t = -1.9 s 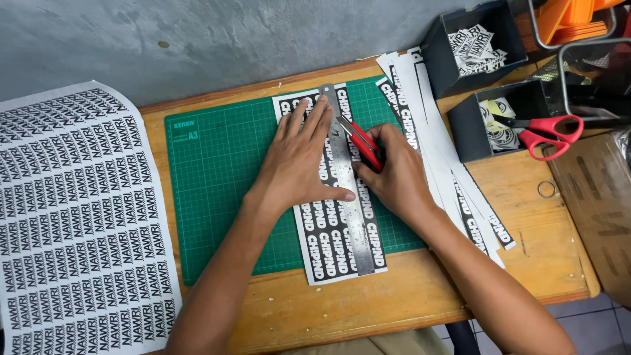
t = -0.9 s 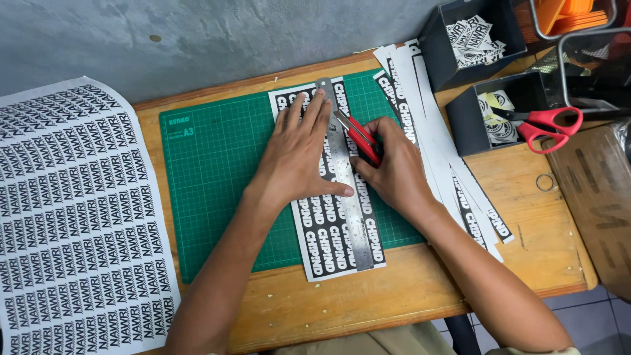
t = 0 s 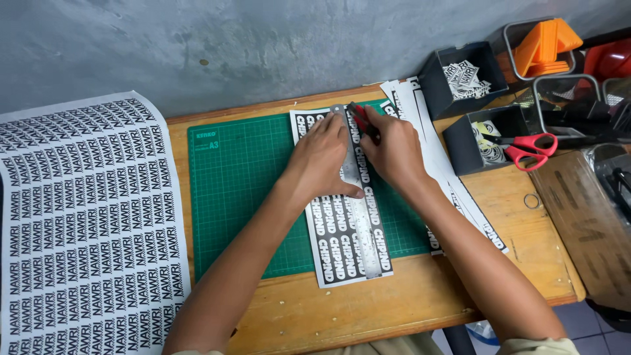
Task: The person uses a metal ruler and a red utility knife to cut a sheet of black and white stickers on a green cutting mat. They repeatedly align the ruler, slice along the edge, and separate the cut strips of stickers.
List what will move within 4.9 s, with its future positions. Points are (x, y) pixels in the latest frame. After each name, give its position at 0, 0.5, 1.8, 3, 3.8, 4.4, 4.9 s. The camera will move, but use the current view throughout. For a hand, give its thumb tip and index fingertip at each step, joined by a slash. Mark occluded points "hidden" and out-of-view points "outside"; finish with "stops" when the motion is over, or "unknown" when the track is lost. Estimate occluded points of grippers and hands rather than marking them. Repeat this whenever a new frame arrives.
red utility knife: (362, 120) (355, 118) (356, 127) (371, 182) (372, 209) (376, 232) (382, 250)
left hand: (360, 199)/(344, 131) (362, 200)/(345, 132) (362, 199)/(346, 132) (363, 194)/(352, 154) (358, 202)/(353, 171) (363, 216)/(355, 169) (366, 218)/(352, 173)
right hand: (369, 140)/(368, 110) (363, 133)/(357, 108) (364, 143)/(358, 122) (379, 205)/(372, 172) (386, 238)/(377, 200) (392, 267)/(383, 226) (400, 283)/(385, 242)

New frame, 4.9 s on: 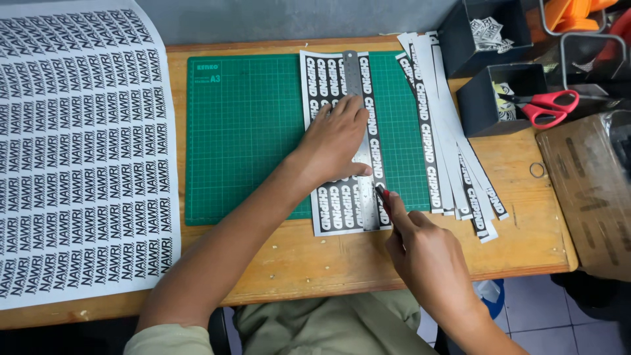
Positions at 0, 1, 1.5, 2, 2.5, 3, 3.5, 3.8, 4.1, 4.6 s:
metal ruler: (362, 146) (357, 137) (356, 136) (356, 127) (356, 127) (369, 123) (367, 130) (362, 144) stops
red utility knife: (385, 201) (392, 83) (389, 84) (389, 84) (390, 85) (389, 85) (381, 103) (373, 116) (390, 97) (381, 111)
black and white CHPND sticker sheet: (345, 144) (348, 144) (348, 145) (350, 144) (352, 142) (350, 128) stops
left hand: (369, 174)/(361, 124) (366, 167)/(361, 96) (380, 161)/(370, 98) (332, 98)/(308, 46) (322, 80)/(319, 72) (317, 69)/(315, 60) (343, 98)/(335, 64) (354, 104)/(347, 72) (366, 145)/(377, 94) (371, 182)/(357, 100)
right hand: (401, 235)/(390, 192) (382, 102)/(399, 69) (383, 103)/(397, 71) (381, 106)/(394, 73) (382, 109)/(395, 73) (380, 109)/(398, 68) (362, 134)/(389, 81) (357, 150)/(383, 92) (378, 116)/(401, 75) (376, 133)/(400, 87)

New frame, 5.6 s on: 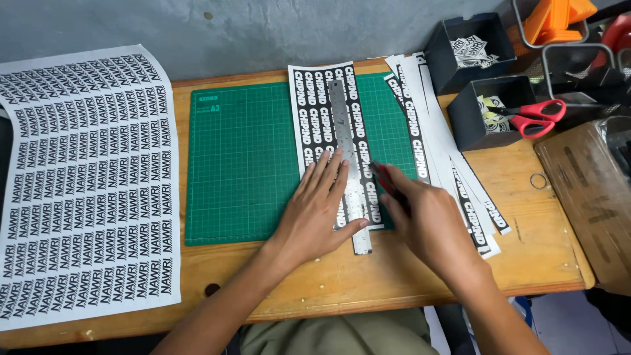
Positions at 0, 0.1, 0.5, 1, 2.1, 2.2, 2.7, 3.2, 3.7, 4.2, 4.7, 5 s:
red utility knife: (385, 181) (381, 189) (372, 202) (365, 200) (370, 200) (370, 200) (371, 200) (371, 199) (366, 203) (365, 206) (370, 246) (374, 260)
right hand: (384, 199)/(383, 169) (385, 210)/(385, 179) (383, 224)/(380, 189) (386, 223)/(377, 190) (386, 223)/(379, 191) (386, 222)/(378, 190) (385, 222)/(378, 190) (387, 222)/(377, 188) (384, 227)/(378, 194) (385, 230)/(377, 194) (393, 278)/(385, 235) (398, 276)/(381, 232)

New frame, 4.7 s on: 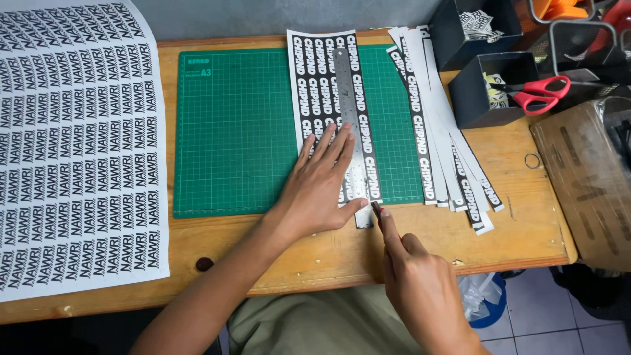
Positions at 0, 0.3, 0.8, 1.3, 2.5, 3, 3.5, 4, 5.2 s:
metal ruler: (354, 138) (355, 139) (345, 146) (343, 143) (348, 144) (373, 155) (376, 145) stops
red utility knife: (380, 215) (387, 231) (391, 70) (389, 27) (391, 6) stops
black and white CHPND sticker sheet: (333, 118) (334, 120) (337, 123) (340, 121) (322, 112) (313, 111) (307, 149) (309, 161) (326, 181)
narrow CHPND sticker strip: hidden hidden hidden hidden (372, 161) (360, 115) (364, 131) (364, 131) hidden
left hand: (367, 203)/(355, 135) (367, 202)/(355, 135) (341, 113)/(325, 69) (323, 85)/(280, 30) (309, 35)/(306, 57) (302, 31)/(301, 55) (331, 89)/(316, 94) (331, 85)/(319, 99) (371, 77)/(370, 83)
right hand: (391, 254)/(385, 211) (397, 251)/(382, 207) (385, 92)/(398, 69) (380, 102)/(393, 74) (349, 123)/(350, 109) (364, 119)/(368, 122) (385, 78)/(383, 58) (383, 77)/(379, 74) (379, 86)/(374, 85)

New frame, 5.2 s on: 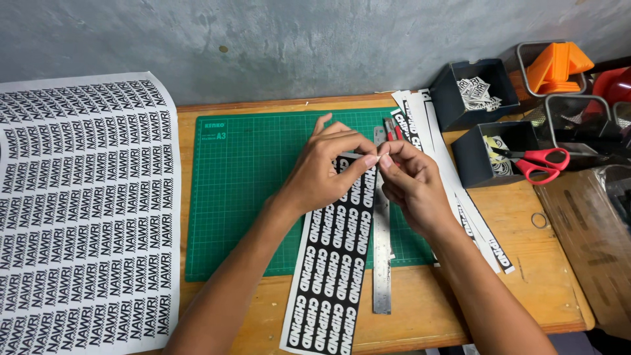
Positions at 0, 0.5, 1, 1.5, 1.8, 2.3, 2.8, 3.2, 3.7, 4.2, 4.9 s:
black and white CHPND sticker sheet: (333, 251) (338, 254) (321, 254) (319, 255) (314, 255) (323, 256) (334, 253) (332, 253) (341, 247) (334, 253) (330, 255)
narrow CHPND sticker strip: hidden (373, 197) (369, 193) (368, 189) (370, 189) (368, 191) (370, 190) (366, 165) (356, 146) stops
left hand: (375, 157)/(374, 161) (365, 155)/(366, 158) (375, 156)/(371, 150) (366, 141)/(370, 152) (371, 153)/(367, 154) (368, 147)/(369, 152) (371, 143)/(370, 154) (349, 130)/(367, 135) (356, 144)/(352, 152) (360, 152)/(355, 162) (358, 155)/(355, 165)
right hand: (382, 158)/(378, 157) (384, 154)/(375, 154) (383, 152)/(377, 147) (382, 154)/(376, 145) (383, 151)/(378, 142) (380, 150)/(376, 142) (378, 152)/(374, 144) (384, 153)/(391, 143) (364, 165)/(364, 165) (375, 156)/(371, 157) (373, 157)/(373, 160)

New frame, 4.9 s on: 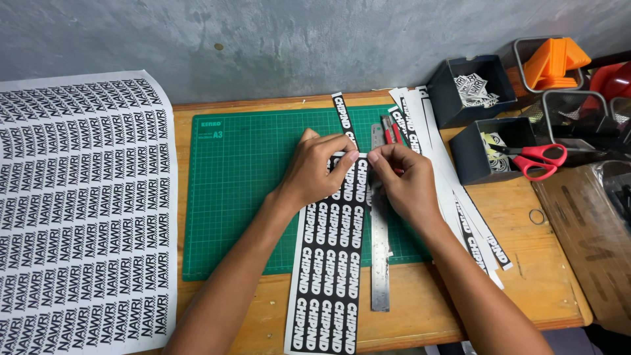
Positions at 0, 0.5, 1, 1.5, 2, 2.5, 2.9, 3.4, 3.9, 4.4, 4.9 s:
black and white CHPND sticker sheet: (328, 252) (327, 254) (326, 254) (323, 256) (328, 256) (329, 254) (329, 255) (330, 254) (330, 254) (338, 249) (332, 225)
left hand: (356, 152)/(353, 162) (357, 155)/(352, 165) (353, 154)/(348, 163) (356, 156)/(350, 166) (355, 155)/(352, 164) (356, 158)/(353, 163) (355, 162)/(355, 163) (357, 163)/(356, 162) (360, 162)/(356, 164) (351, 153)/(350, 158) (324, 126)/(326, 130)
right hand: (371, 154)/(370, 157) (372, 155)/(372, 159) (364, 161)/(366, 172) (371, 156)/(368, 163) (369, 160)/(369, 163) (369, 159)/(373, 163) (370, 159)/(370, 165) (369, 160)/(368, 164) (369, 159)/(369, 164) (382, 149)/(374, 157) (389, 154)/(395, 162)

